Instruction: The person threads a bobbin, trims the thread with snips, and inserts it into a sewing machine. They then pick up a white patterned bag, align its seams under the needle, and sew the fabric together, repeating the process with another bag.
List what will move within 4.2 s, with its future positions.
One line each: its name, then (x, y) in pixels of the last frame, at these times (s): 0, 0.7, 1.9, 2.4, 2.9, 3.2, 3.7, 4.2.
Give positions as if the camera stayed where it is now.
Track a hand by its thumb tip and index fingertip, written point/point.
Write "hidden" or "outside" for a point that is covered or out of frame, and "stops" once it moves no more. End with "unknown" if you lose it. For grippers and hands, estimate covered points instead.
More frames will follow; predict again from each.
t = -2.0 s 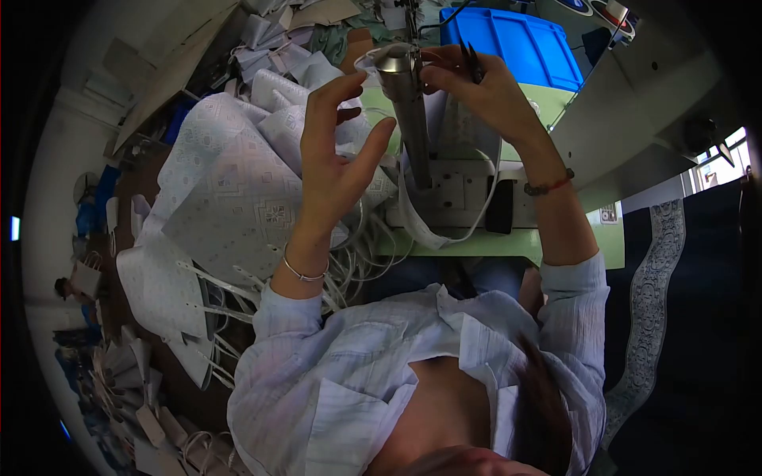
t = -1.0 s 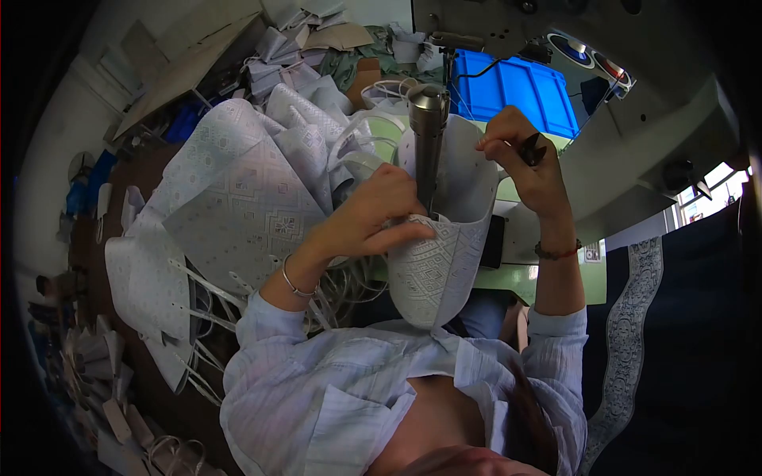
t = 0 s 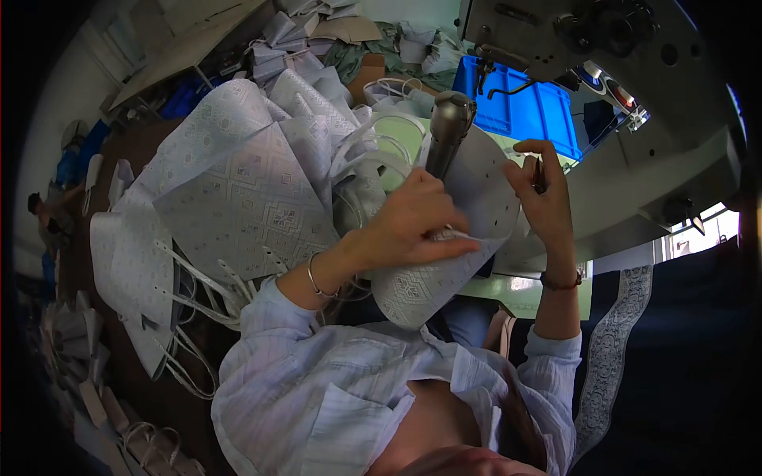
small white patterned bag: (446, 238) (431, 213) (437, 188) (437, 187) (439, 187) (439, 186) (447, 176) (456, 180)
black thread snips: (539, 176) (542, 106) (532, 126) (537, 125) (538, 120) (523, 170) (491, 253) (457, 318)
left hand: (468, 257)/(452, 240) (459, 132)/(437, 124) (460, 96)/(442, 83) (464, 95)/(445, 83) (462, 91)/(441, 82) (459, 89)/(442, 78) (462, 78)/(446, 73) (457, 89)/(446, 77)
right hand: (512, 168)/(513, 172) (509, 87)/(509, 100) (496, 117)/(489, 116) (504, 117)/(499, 120) (506, 114)/(504, 114) (503, 112)/(503, 111) (492, 216)/(516, 169) (441, 296)/(453, 293)

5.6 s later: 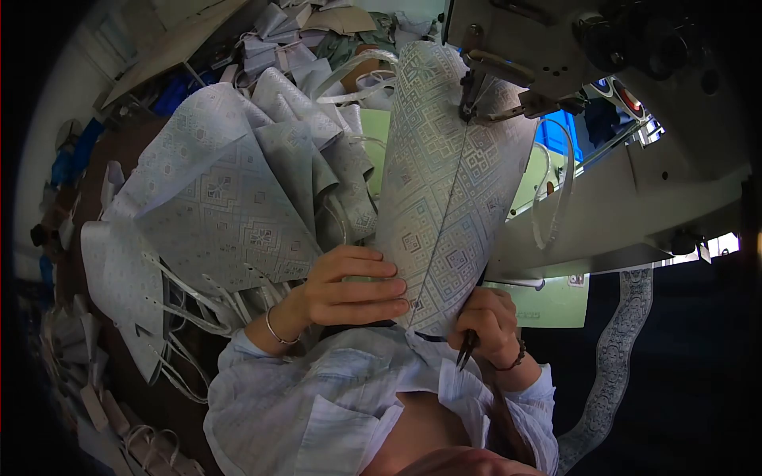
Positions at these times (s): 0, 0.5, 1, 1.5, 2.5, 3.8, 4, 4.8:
small white patterned bag: (450, 190) (453, 175) (454, 158) (452, 141) (455, 103) (467, 118) (459, 123) (430, 131)
black thread snips: (467, 349) (484, 330) (495, 305) (507, 275) (531, 201) (530, 151) (529, 152) (495, 148)
left hand: (393, 302)/(403, 306) (398, 288)/(409, 289) (397, 261)/(417, 259) (401, 231)/(419, 226) (418, 158)/(430, 153) (415, 116)/(434, 104) (417, 116)/(435, 104) (334, 147)/(349, 124)
right hand: (454, 314)/(464, 320) (466, 297)/(478, 302) (479, 275)/(491, 276) (488, 250)/(502, 250) (508, 180)/(520, 179) (508, 134)/(511, 118) (507, 137)/(512, 122) (481, 143)/(476, 126)

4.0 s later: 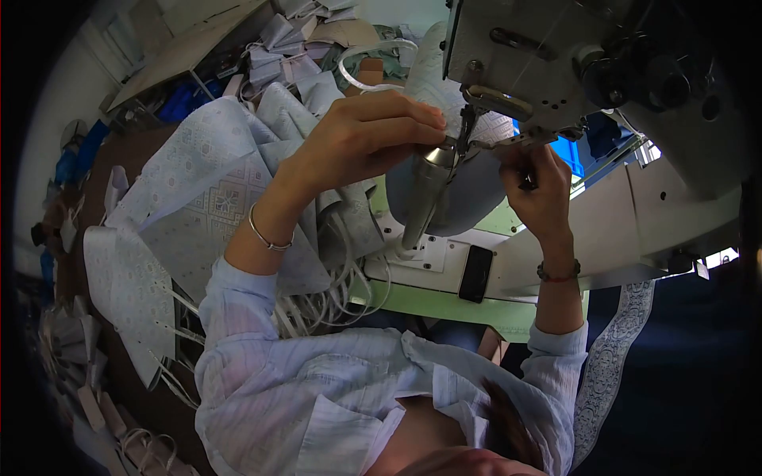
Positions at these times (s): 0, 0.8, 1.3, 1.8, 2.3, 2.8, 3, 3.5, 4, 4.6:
small white patterned bag: (458, 155) (432, 155) (503, 201) stops
black thread snips: (527, 178) (494, 172) (470, 250) (365, 272) (405, 261) hidden hidden hidden (530, 315) (555, 362)
large white patterned bag: (200, 232) (200, 232) (200, 232) (200, 232) (250, 241) (432, 279) (416, 291) (388, 337) (358, 421) (480, 468)
white patterned bag with handles: (129, 283) (129, 283) (131, 295) (139, 291) (110, 301) (122, 268) stops
left hand: (418, 145)/(436, 134) (338, 172)/(352, 150) (169, 343)/(162, 362) (167, 356)/(171, 353) (108, 377)/(102, 364) (134, 310)/(136, 310) (144, 282)/(134, 282) (412, 358)/(390, 335) (248, 412)/(301, 395) (471, 384)/(493, 343)
right hand: (506, 163)/(511, 149) (482, 166)/(476, 150) (444, 236)/(447, 233) (342, 286)/(348, 252) (358, 273)/(376, 226) (525, 345)/(538, 304) (522, 345)/(515, 296) (482, 299)/(477, 299) (503, 325)/(511, 291) (512, 361)/(535, 342)

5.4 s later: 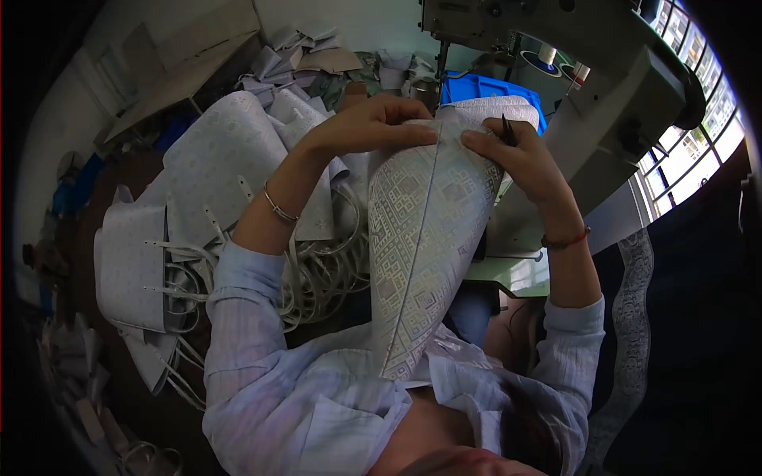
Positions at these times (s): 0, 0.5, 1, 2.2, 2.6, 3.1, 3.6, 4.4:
small white patterned bag: (506, 111) (506, 111) (506, 111) (506, 111) (497, 128) (401, 43) (361, 62) (361, 62)
black thread snips: (507, 131) (490, 103) (490, 105) hidden hidden (514, 131) hidden hidden
large white patterned bag: (426, 238) (426, 165) (428, 158) (428, 155) (428, 155) (428, 155) (418, 179) (451, 173)
left hand: (434, 144)/(437, 144) (427, 81)/(415, 77) (425, 81)/(414, 77) (425, 89)/(425, 86) (448, 95)/(453, 98) (376, 6)/(372, 8) (423, 270)/(467, 189) (406, 176)/(441, 121)
right hand: (465, 137)/(472, 149) (460, 96)/(470, 116) (458, 94)/(466, 113) (481, 83)/(483, 84) (477, 93)/(475, 80) (491, 129)/(496, 119) (442, 213)/(433, 215) (477, 174)/(467, 174)

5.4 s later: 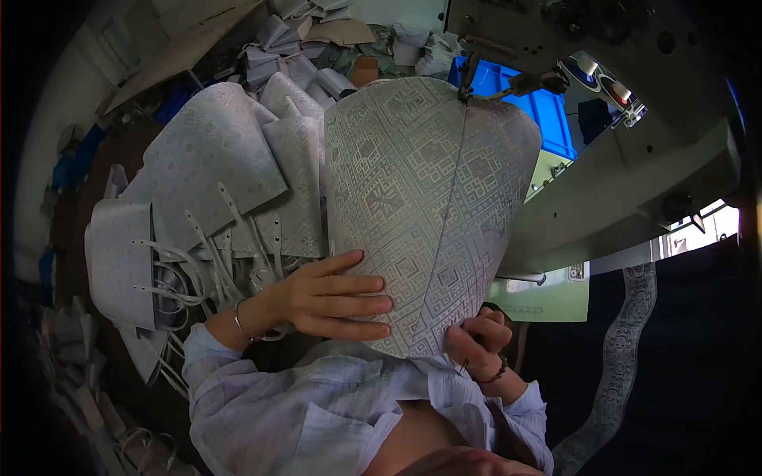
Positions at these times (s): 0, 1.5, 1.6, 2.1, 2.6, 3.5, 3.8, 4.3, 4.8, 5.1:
black thread snips: hidden hidden hidden (513, 298) (522, 271) (534, 212) (536, 195) (538, 170) (533, 156) (520, 160)
large white patterned bag: (426, 214) (443, 178) (444, 173) (449, 154) (452, 135) (461, 134) (462, 135) (463, 128) (463, 153) (444, 162)
left hand: (365, 315)/(385, 329) (383, 285)/(401, 291) (386, 279)/(404, 284) (389, 247)/(408, 251) (390, 210)/(414, 211) (397, 154)/(432, 151) (400, 136)/(432, 133) (400, 111)/(433, 109) (403, 104)/(436, 93) (337, 342)/(346, 326)
right hand: (444, 327)/(447, 335) (482, 286)/(475, 279) (484, 282)/(478, 273) (492, 258)/(488, 240) (499, 238)/(494, 211) (509, 195)/(506, 155) (516, 178)/(509, 138) (526, 160)/(507, 116) (526, 151)/(502, 106) (512, 156)/(498, 111)

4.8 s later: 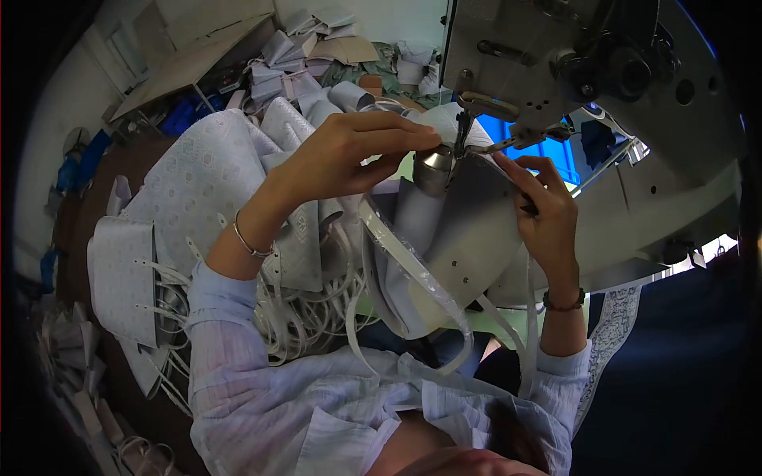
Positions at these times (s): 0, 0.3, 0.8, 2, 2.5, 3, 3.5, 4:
black thread snips: (529, 206) (515, 211) (475, 303) hidden hidden (560, 314) (536, 182) (536, 178)
large white patterned bag: (452, 220) (443, 223) (418, 258) (435, 314) (442, 341) (438, 334) (424, 255) (423, 250)
left hand: (396, 156)/(429, 147) (321, 425)/(322, 438) outside (540, 317)/(523, 296) (362, 423)/(386, 375) (413, 305)/(418, 271) (434, 155)/(423, 147) (430, 148)/(418, 141)
right hand: (522, 198)/(499, 156) (507, 205)/(495, 162) (480, 291)/(466, 261) (443, 381)/(436, 368) (449, 410)/(444, 407) (515, 295)/(536, 287) (498, 181)/(503, 175) (496, 175)/(503, 167)

